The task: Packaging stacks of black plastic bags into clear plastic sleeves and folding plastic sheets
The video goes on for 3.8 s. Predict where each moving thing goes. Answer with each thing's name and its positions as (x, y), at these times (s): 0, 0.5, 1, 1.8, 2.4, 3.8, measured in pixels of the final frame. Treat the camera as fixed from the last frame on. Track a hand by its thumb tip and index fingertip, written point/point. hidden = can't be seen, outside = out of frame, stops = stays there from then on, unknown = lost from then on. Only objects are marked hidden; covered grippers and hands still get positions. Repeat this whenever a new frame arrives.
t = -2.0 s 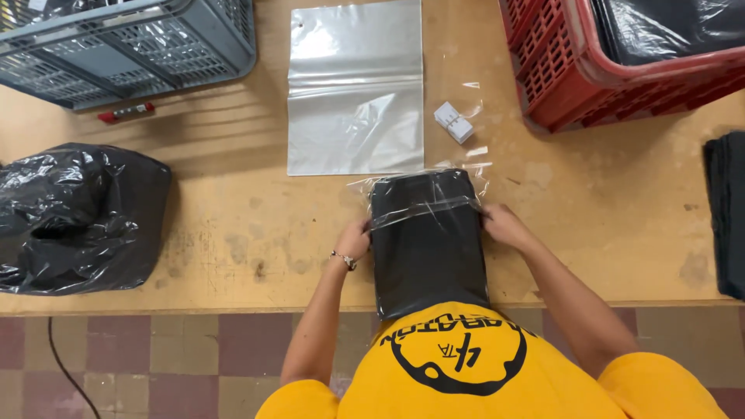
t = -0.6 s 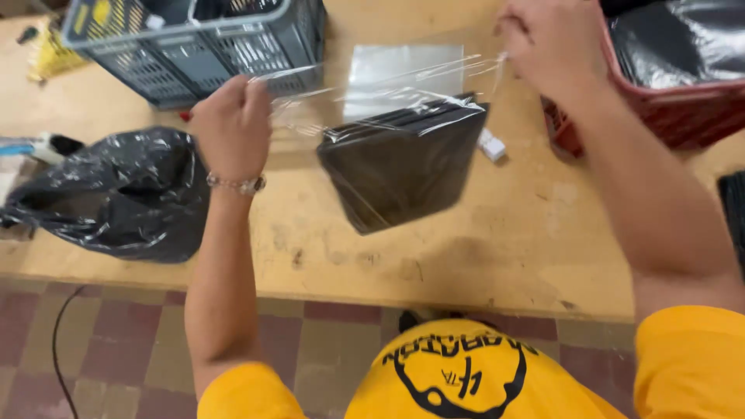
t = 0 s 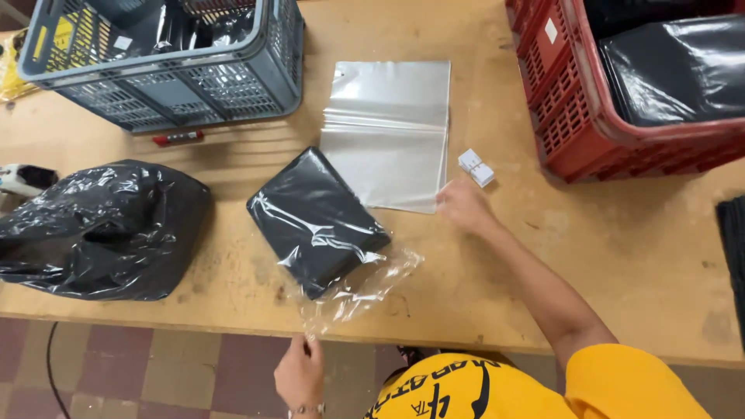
bundle of white labels: (475, 168) (464, 191) (468, 205) (496, 193) stops
single white label: hidden hidden hidden (438, 249) (389, 314) (311, 221)
left hand: (309, 338)/(310, 350) (447, 213)/(443, 195) (460, 205)/(459, 201) (429, 251)/(425, 250) (323, 302)/(322, 299) (317, 354)/(309, 349)
right hand: (441, 206)/(438, 200) (459, 203)/(475, 183) (462, 205)/(479, 192) (460, 224)/(463, 207) (401, 314)/(391, 304) (408, 260)/(414, 257)

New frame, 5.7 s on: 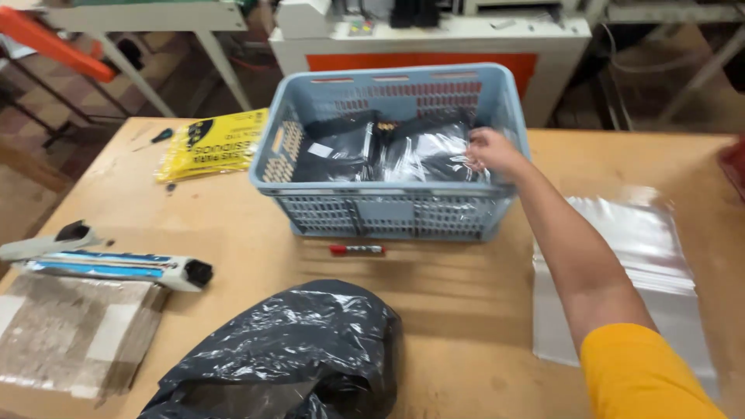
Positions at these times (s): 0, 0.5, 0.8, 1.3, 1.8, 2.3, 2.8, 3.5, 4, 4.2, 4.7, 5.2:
stack of folded black bags: (428, 149) (466, 159) stops
clear plastic sleeve: (431, 156) (463, 162) stops
right hand: (467, 159)/(464, 144) outside outside outside outside outside outside outside/(723, 414) outside outside outside outside

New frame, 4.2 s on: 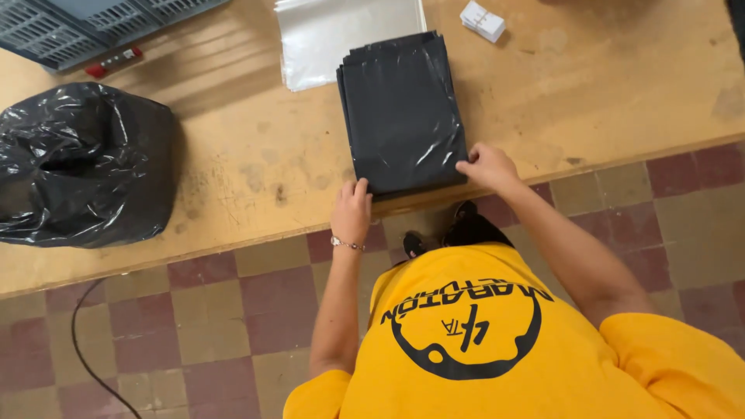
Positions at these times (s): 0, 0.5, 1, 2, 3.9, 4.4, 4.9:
stack of folded black bags: (402, 114) (403, 116) (400, 124) (406, 117) (404, 130) stops
single folded black bag: hidden hidden hidden hidden hidden (409, 36) (414, 108)
left hand: (369, 197)/(365, 180) (356, 192)/(358, 183) (371, 204)/(368, 191) (370, 206)/(359, 186) (497, 136)/(504, 132) (332, 138)/(374, 134) (372, 168)/(369, 158)
right hand: (457, 166)/(472, 162) (446, 144)/(456, 130) (444, 156)/(466, 149) (451, 171)/(471, 155) unknown

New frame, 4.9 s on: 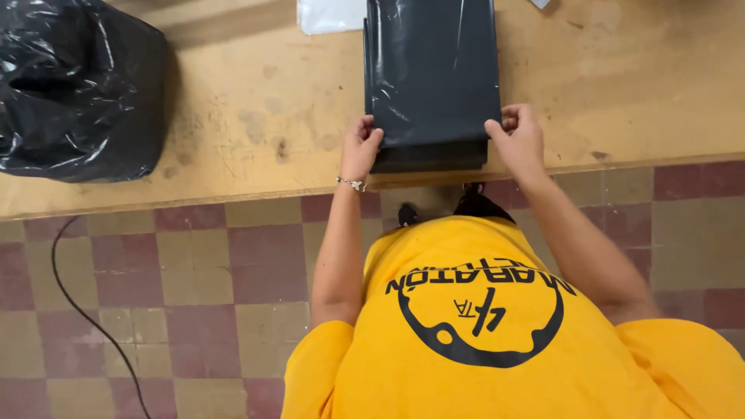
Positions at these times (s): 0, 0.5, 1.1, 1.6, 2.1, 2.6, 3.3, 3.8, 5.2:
stack of folded black bags: (431, 87) (431, 87) (431, 112) (426, 97) (417, 110) (421, 118) stops
single folded black bag: (433, 70) (421, 92) (419, 100) (421, 89) (415, 115) (421, 118) stops
left hand: (378, 130)/(376, 119) (368, 144)/(365, 133) (370, 162)/(366, 141) (375, 151)/(360, 135) (353, 117)/(351, 116) (375, 18)/(366, 5) outside outside outside
right hand: (489, 124)/(506, 112) (481, 144)/(485, 141) (482, 143)/(491, 140) (474, 128)/(483, 118) (480, 122)/(485, 105) (464, 6)/(465, 1) (453, 4)/outside outside outside

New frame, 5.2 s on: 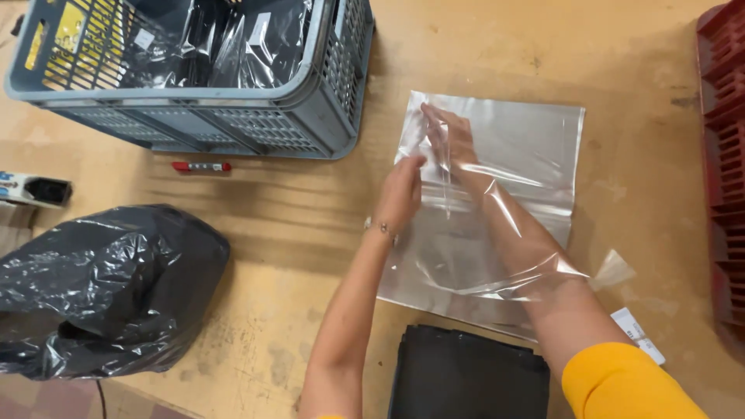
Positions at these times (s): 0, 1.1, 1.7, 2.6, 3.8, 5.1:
clear plastic sleeve: (495, 204) (504, 146) (500, 93) (502, 68) (510, 55) (459, 335)
left hand: (420, 174)/(427, 160) (438, 147)/(430, 124) (434, 147)/(427, 118) (438, 147)/(429, 123) (441, 144)/(426, 126) (404, 332)/(408, 342)
right hand: (422, 127)/(422, 104) (433, 125)/(416, 108) (416, 105)/(423, 87) (409, 107)/(422, 85) (438, 119)/(441, 118) (464, 400)/(474, 396)

